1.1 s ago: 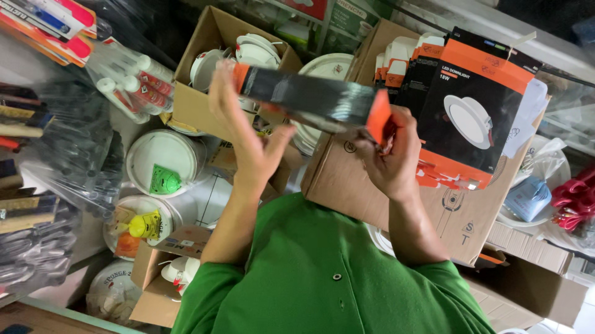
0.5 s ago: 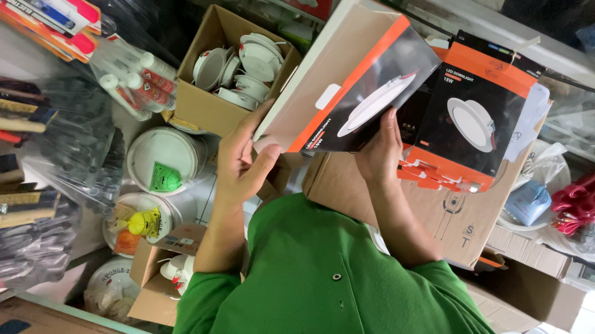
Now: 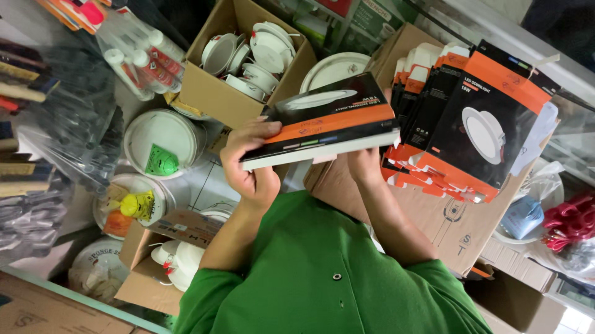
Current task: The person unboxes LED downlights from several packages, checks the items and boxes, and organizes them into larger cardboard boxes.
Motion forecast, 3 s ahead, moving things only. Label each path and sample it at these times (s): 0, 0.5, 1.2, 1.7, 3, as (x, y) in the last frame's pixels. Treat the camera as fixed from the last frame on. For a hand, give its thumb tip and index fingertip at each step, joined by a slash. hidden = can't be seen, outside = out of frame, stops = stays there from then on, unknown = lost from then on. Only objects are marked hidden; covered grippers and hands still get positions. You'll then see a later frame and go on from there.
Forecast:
black and orange LED downlight box: (324, 122) (306, 118) (378, 150) (459, 214) (464, 213)
small white paper leaflet: (530, 148) (530, 148) (530, 148) (530, 148) (520, 196)
left hand: (262, 142)/(256, 137) (260, 138)/(248, 126) (369, 141)/(333, 73) (444, 193)/(462, 126) (454, 196)/(470, 134)
right hand: (352, 124)/(379, 94) (341, 126)/(349, 87) (394, 177)/(419, 152) (520, 204)/(520, 193) (526, 221)/(540, 216)

